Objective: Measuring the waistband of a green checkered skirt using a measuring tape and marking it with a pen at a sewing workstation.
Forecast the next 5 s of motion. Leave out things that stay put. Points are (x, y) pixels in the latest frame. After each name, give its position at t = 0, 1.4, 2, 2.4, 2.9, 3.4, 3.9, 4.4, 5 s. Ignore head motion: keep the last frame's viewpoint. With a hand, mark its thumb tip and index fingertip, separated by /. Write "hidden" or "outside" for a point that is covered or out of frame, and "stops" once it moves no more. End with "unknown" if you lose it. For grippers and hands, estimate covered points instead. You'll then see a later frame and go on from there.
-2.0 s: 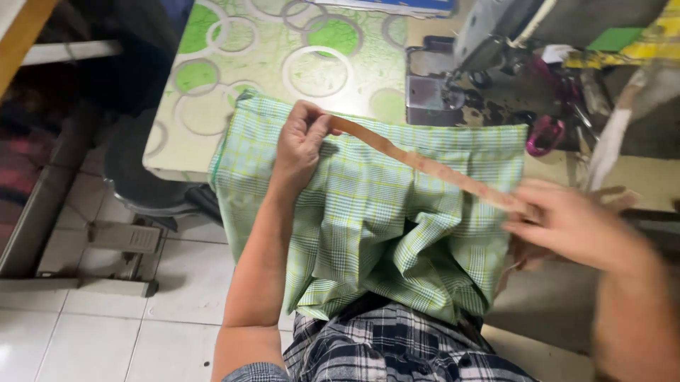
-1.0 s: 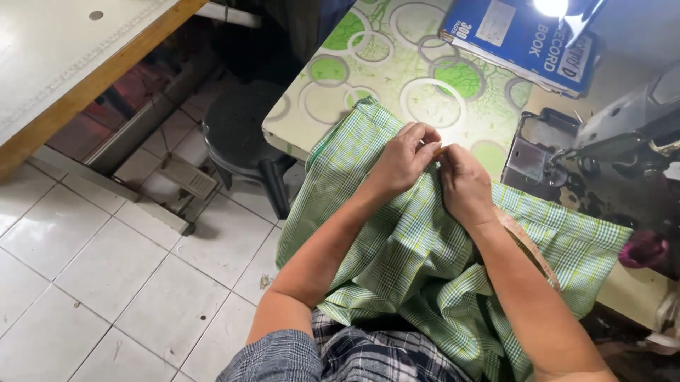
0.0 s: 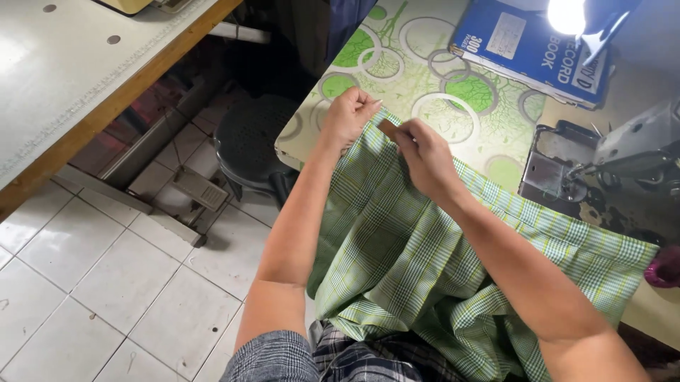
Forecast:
green checkered skirt: (441, 260) (443, 252) (444, 248) (441, 251) (436, 245) (438, 243) (429, 243) (429, 240) (436, 251)
tan measuring tape: (389, 129) (410, 142) (474, 175) (475, 179) (462, 180) (462, 178) stops
left hand: (380, 104)/(374, 106) (375, 112)/(364, 101) (373, 106)/(361, 97) (372, 110)/(359, 98) (339, 89)/(320, 79) (340, 95)/(322, 88) (339, 98)/(326, 85) (339, 99)/(326, 86) (340, 103)/(334, 90)
right hand: (399, 134)/(397, 134) (438, 165)/(437, 152) (606, 246)/(605, 227) (603, 260)/(611, 241) (597, 288)/(626, 275) (604, 273)/(627, 271) (595, 262)/(612, 249) (589, 264)/(611, 263) (584, 250)/(602, 249)

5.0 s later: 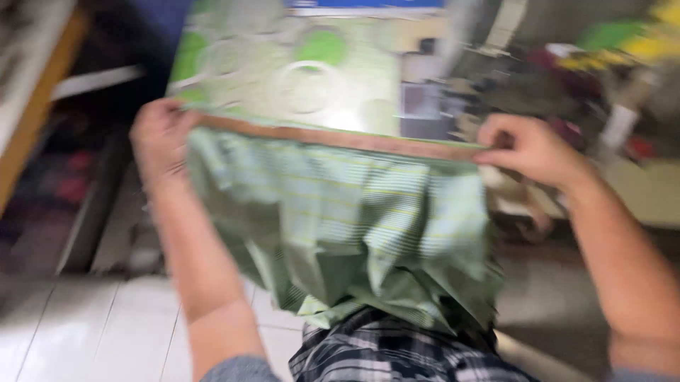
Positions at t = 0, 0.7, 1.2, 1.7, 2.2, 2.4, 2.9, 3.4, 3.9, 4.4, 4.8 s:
green checkered skirt: (345, 218) (362, 220) (359, 219) (336, 214) (335, 210) (336, 210) (334, 212) (336, 211) (326, 214) (345, 216) (354, 217)
tan measuring tape: (335, 138) (349, 133) (350, 133) (338, 133) (338, 131) (338, 131) (338, 132) (337, 133) (368, 148) (518, 291) hidden
left hand: (196, 113)/(182, 103) (205, 109)/(190, 106) (209, 109)/(196, 111) (203, 106)/(173, 103) (201, 104)/(170, 100) (200, 103)/(169, 100) (199, 104)/(168, 102) (199, 104)/(168, 103) (198, 101)/(184, 100) (216, 113)/(202, 101) (243, 110)/(230, 102)
right hand: (476, 157)/(490, 150) (492, 153)/(494, 139) (493, 150)/(494, 138) (485, 153)/(491, 134) (488, 154)/(507, 125) (489, 155)/(508, 125) (488, 155)/(509, 128) (487, 157)/(506, 130) (517, 182)/(519, 157) (552, 302)/(534, 296) (421, 194)/(422, 171)

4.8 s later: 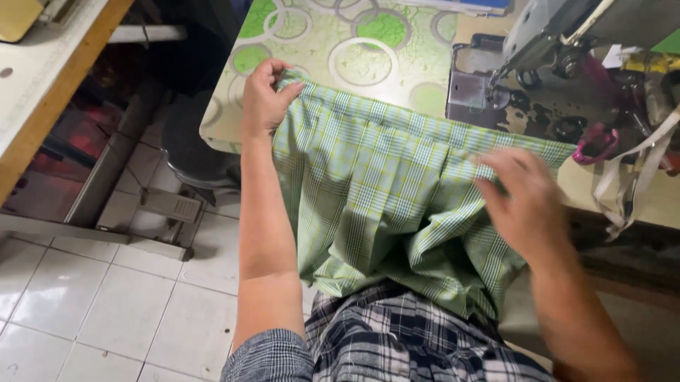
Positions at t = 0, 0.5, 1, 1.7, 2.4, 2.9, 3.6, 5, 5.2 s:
green checkered skirt: (393, 202) (396, 201) (400, 214) (401, 212) (386, 199) (387, 197) (400, 209) stops
black-capped pen on a white elastic tether: hidden hidden hidden hidden hidden hidden hidden (514, 117) (451, 111)
left hand: (302, 83)/(292, 73) (302, 77)/(293, 69) (311, 73)/(304, 67) (393, 151)/(386, 140) (403, 160)/(400, 128) (398, 155)/(403, 134) (594, 135)/(587, 136) (493, 118)/(500, 114) (425, 121)/(430, 109)
right hand: (476, 181)/(480, 160) (407, 141)/(422, 111) (423, 147)/(410, 129) (423, 165)/(411, 148) (395, 171)/(412, 124) (401, 170)/(409, 128) (402, 172)/(411, 158) (403, 169)/(410, 135) (405, 175)/(411, 137)

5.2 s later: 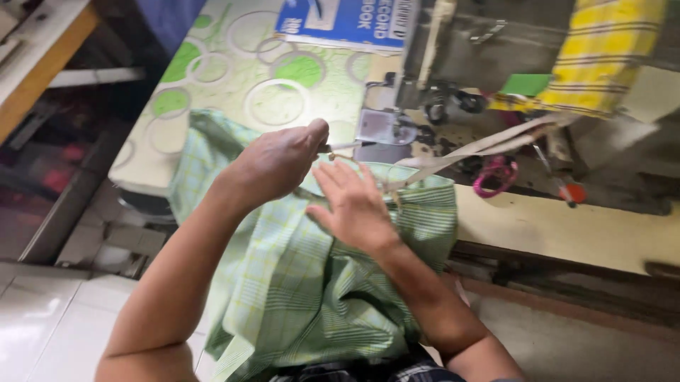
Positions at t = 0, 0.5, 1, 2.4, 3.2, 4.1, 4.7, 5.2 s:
black-capped pen on a white elastic tether: (338, 147) (297, 134) (275, 154) (278, 134) (293, 115) (312, 141) stops
left hand: (313, 158)/(317, 146) (264, 154)/(277, 135) (294, 179)/(303, 136) (306, 138)/(309, 134) (323, 138)/(323, 138) (323, 155)/(322, 152) stops
right hand: (309, 210)/(314, 171) (310, 206)/(316, 168) (314, 200)/(320, 161) (304, 211)/(322, 165) (316, 210)/(321, 169) (324, 213)/(331, 171) stops

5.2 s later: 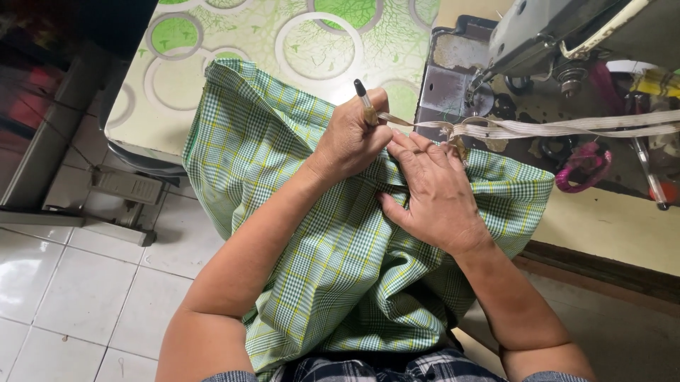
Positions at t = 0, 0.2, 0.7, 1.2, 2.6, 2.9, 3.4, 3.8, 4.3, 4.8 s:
black-capped pen on a white elastic tether: (368, 105) (366, 105) (352, 94) (349, 95) (355, 103) stops
right hand: (380, 198)/(388, 143) (381, 198)/(389, 145) (395, 158)/(403, 132) (401, 133)/(390, 127) (395, 139)/(389, 125) stops

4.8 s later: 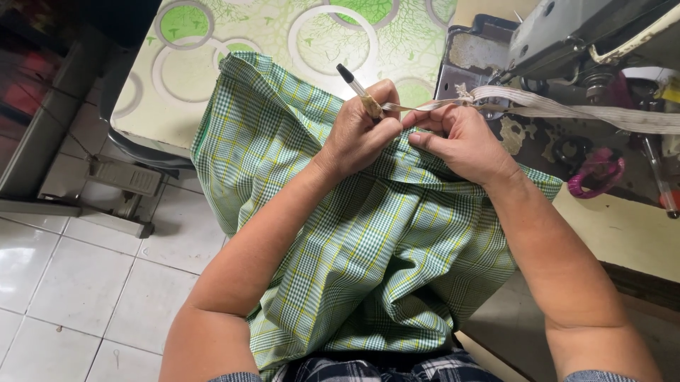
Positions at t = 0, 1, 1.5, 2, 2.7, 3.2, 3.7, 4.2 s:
left hand: (395, 118)/(394, 118) (394, 122)/(392, 121) (399, 124)/(396, 125) (396, 126)/(392, 126) (397, 125)/(393, 125) (398, 128)/(392, 127) (397, 124)/(393, 124) (400, 131)/(395, 130)

